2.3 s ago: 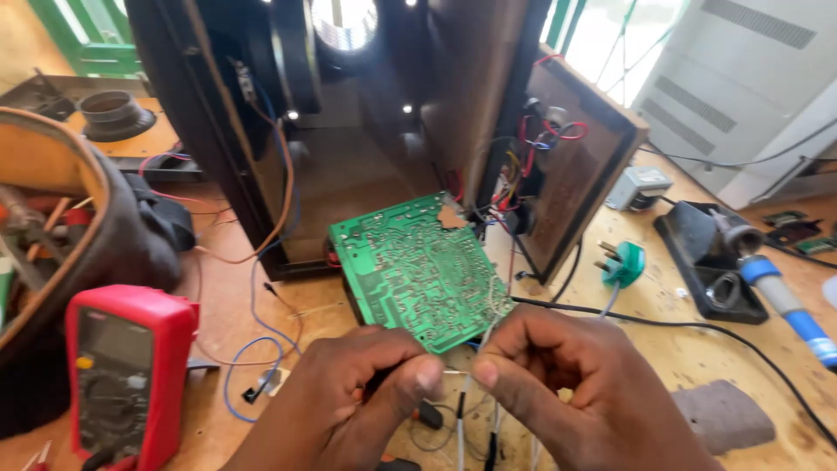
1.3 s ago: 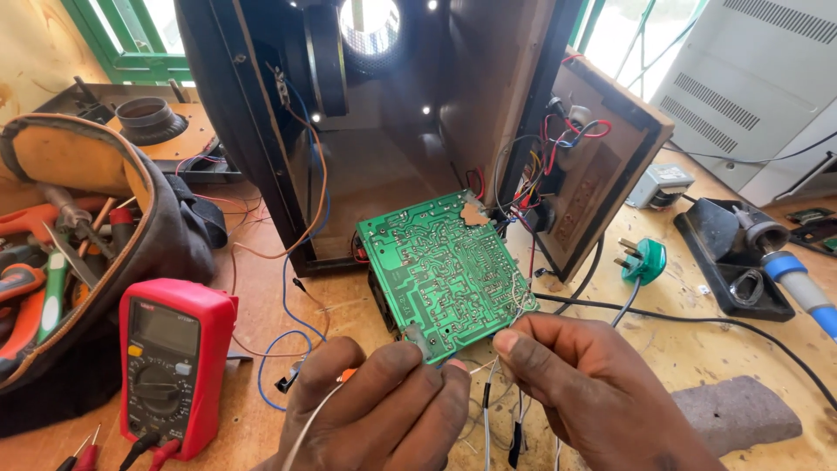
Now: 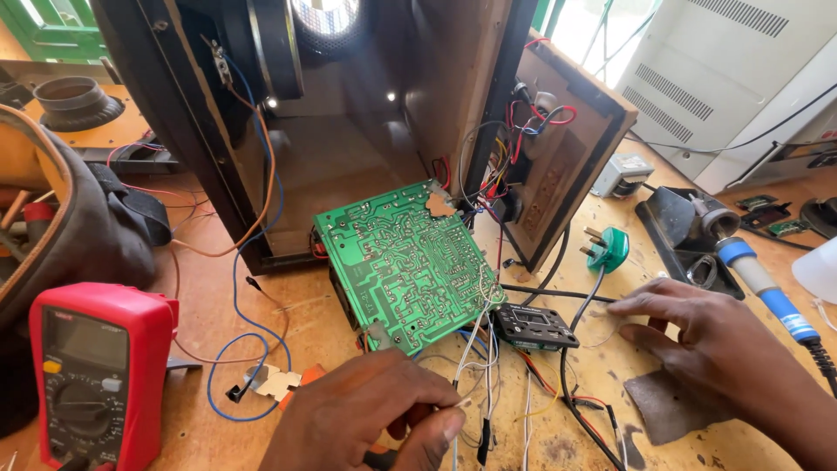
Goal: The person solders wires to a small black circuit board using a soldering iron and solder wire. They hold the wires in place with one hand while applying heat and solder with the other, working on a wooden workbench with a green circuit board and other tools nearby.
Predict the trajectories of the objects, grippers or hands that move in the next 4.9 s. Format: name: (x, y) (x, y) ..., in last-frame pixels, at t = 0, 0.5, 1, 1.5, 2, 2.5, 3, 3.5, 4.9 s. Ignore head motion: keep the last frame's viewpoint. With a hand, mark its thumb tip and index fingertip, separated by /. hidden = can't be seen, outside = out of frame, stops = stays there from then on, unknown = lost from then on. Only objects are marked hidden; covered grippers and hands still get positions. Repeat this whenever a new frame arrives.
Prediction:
blue-handled soldering iron: (740, 258) (740, 258) (740, 258) (740, 258) (740, 258) (740, 258) (740, 258) (740, 258) (833, 222)
thin white wire: (466, 358) (480, 333) (495, 316) (484, 321) (587, 383) (566, 329) (537, 316) (547, 336) (559, 331)
piece of solder wire: (599, 343) hidden hidden hidden (633, 454) (634, 443) (644, 402) (645, 418) hidden
left hand: (453, 412)/(452, 420) (509, 399)/(506, 407) (585, 405)/(584, 388) (576, 405)/(548, 432) (579, 391)/(584, 380) (632, 397)/(616, 374) (645, 410)/(622, 421) (634, 422)/(621, 433) (661, 402)/(642, 414)
right hand: (629, 334)/(606, 318) (650, 334)/(641, 328) (577, 425)/(593, 406) (581, 416)/(571, 391) (601, 391)/(600, 386) (636, 354)/(623, 355) (632, 377)/(609, 366) (637, 380)/(617, 362) outside/(832, 226)

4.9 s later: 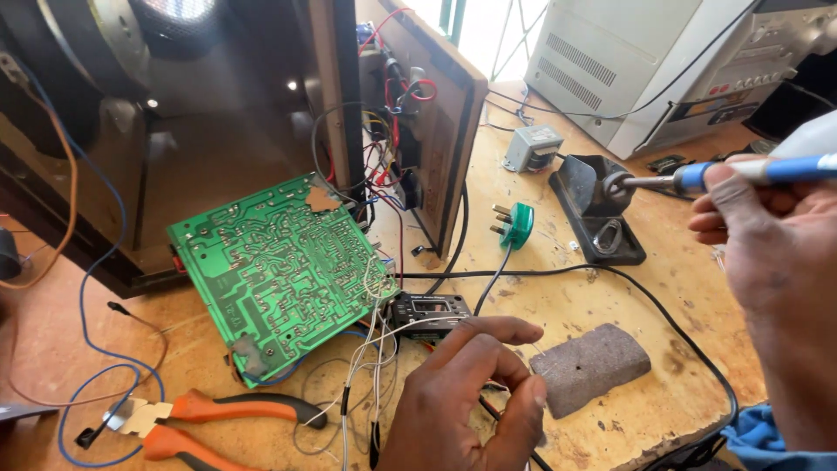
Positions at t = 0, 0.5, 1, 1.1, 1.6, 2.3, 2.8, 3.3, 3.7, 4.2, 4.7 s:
blue-handled soldering iron: (706, 177) (656, 248) (639, 267) (637, 267) (631, 266) (620, 268) stops
left hand: (532, 381)/(522, 394) (517, 358)/(508, 370) (518, 366)/(509, 375) (519, 365)/(510, 375) (521, 366)/(512, 376) (522, 369)/(515, 379) stops
right hand: (716, 159)/(713, 181) (676, 209)/(659, 234) (647, 224)/(637, 258) (646, 221)/(639, 259) (636, 219)/(641, 263) (621, 223)/(635, 260) (616, 225)/(631, 264) (619, 225)/(629, 259) (619, 225)/(625, 261) stops

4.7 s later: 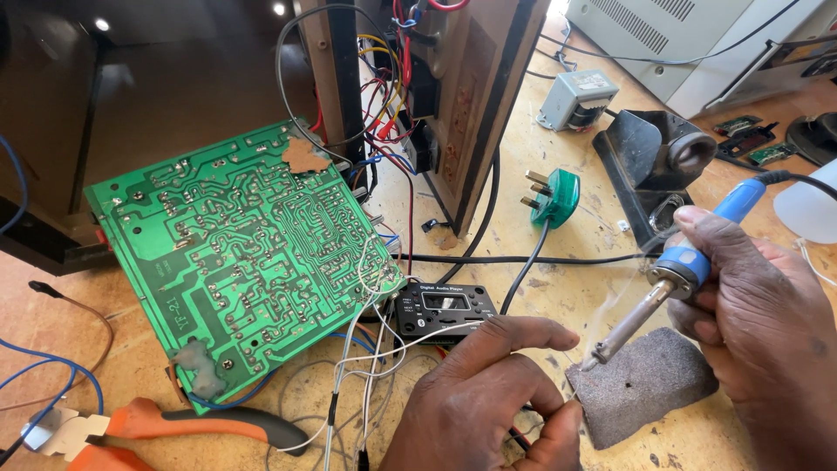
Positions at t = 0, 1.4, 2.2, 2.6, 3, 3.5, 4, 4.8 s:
blue-handled soldering iron: (683, 266) (679, 264) (672, 266) (670, 268) (691, 264) (760, 313) (748, 319) (744, 313)
thin white wire: (441, 330) (439, 329) (439, 327) (438, 328) (436, 321) (425, 306) (428, 299) (429, 301)
piece of solder wire: (575, 389) (569, 382) (568, 380) (567, 381) (567, 378) (561, 376) stops
left hand: (563, 404)/(550, 423) (555, 394)/(545, 416) (550, 394)/(540, 416) (550, 394)/(540, 415) (552, 395)/(544, 412) (549, 387)/(537, 406) (551, 395)/(534, 411) (553, 400)/(533, 412)
right hand: (684, 208)/(689, 259) (686, 209)/(684, 255) (681, 207)/(688, 262) (677, 210)/(678, 256) (704, 211)/(698, 238) (816, 287)/(758, 276) (818, 292)/(757, 282) (797, 285)/(750, 283)

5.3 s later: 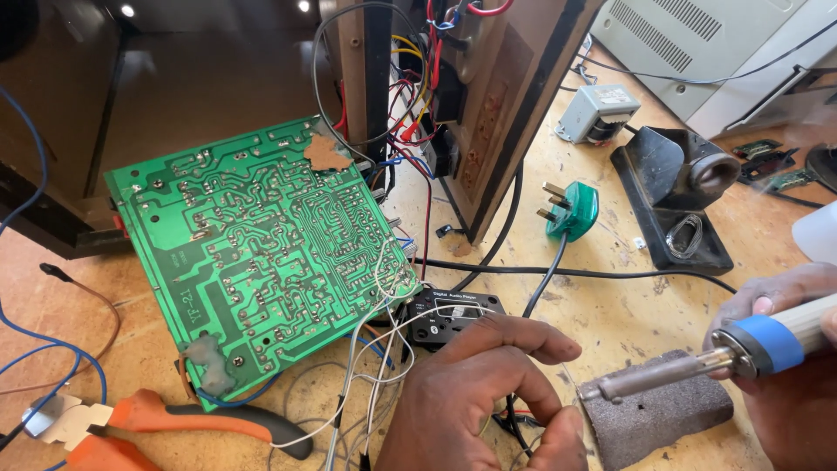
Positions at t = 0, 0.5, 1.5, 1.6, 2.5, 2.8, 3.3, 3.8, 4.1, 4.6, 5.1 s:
blue-handled soldering iron: (762, 344) (760, 340) (764, 320) (743, 316) (712, 317) (714, 320) (709, 322) stops
piece of solder wire: (575, 400) (576, 397) (574, 403) (574, 404) (584, 422) (575, 406) (574, 402) (573, 397) (574, 397) (574, 398) (575, 405)
left hand: (563, 419)/(546, 430) (560, 417)/(548, 427) (565, 423)/(548, 429) (568, 425)/(551, 431) (587, 435)/(560, 449) (574, 423)/(554, 435) (574, 416)/(554, 428) (569, 412)/(551, 428) (568, 410)/(550, 426) (566, 413)/(549, 428) (575, 421)/(554, 433)
right hand: (821, 312)/(769, 318) (826, 308)/(770, 310) (793, 301)/(763, 298) (780, 282)/(736, 299) (737, 268)/(702, 303) (736, 272)/(700, 307) stops

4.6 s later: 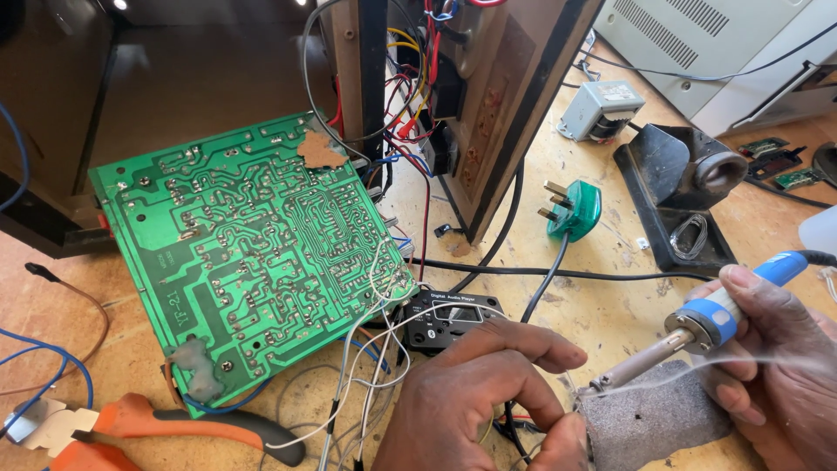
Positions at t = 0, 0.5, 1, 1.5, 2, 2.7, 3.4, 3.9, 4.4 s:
left hand: (568, 421)/(549, 437) (576, 430)/(555, 442) (580, 431)/(558, 449) (582, 432)/(562, 444) (583, 435)/(563, 450) (581, 430)/(561, 441) (588, 435)/(568, 451) (574, 423)/(559, 431) (571, 423)/(559, 436)

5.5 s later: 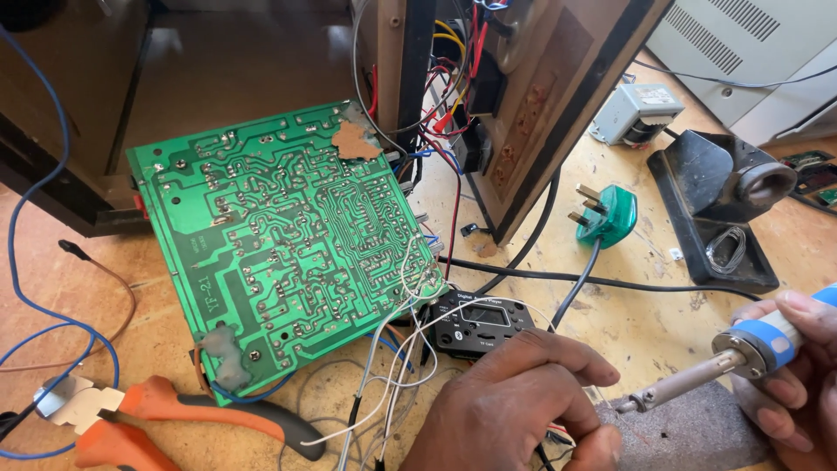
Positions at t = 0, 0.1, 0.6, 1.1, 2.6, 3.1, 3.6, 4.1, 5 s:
blue-handled soldering iron: (762, 344) (765, 346) (822, 384) (817, 406) (814, 364) (768, 353) (768, 354) (764, 353) (777, 344)
thin white wire: (473, 301) (475, 300) (475, 303) (474, 304) (471, 298) (475, 299) (478, 300) (475, 301) (401, 349)
left hand: (600, 432)/(585, 451) (599, 430)/(583, 454) (603, 432)/(585, 451) (604, 432)/(585, 453) (605, 438)/(579, 444) (612, 445)/(585, 457) (612, 446)/(582, 458) (614, 449)/(586, 462) (599, 422)/(582, 443)
right hand: (791, 297)/(741, 335) (794, 302)/(742, 334) (809, 408)/(811, 395) (777, 397)/(777, 394) (836, 353)/(830, 335) (806, 290)/(752, 345) (809, 292)/(752, 341) (806, 292)/(746, 338) (831, 296)/(763, 336)

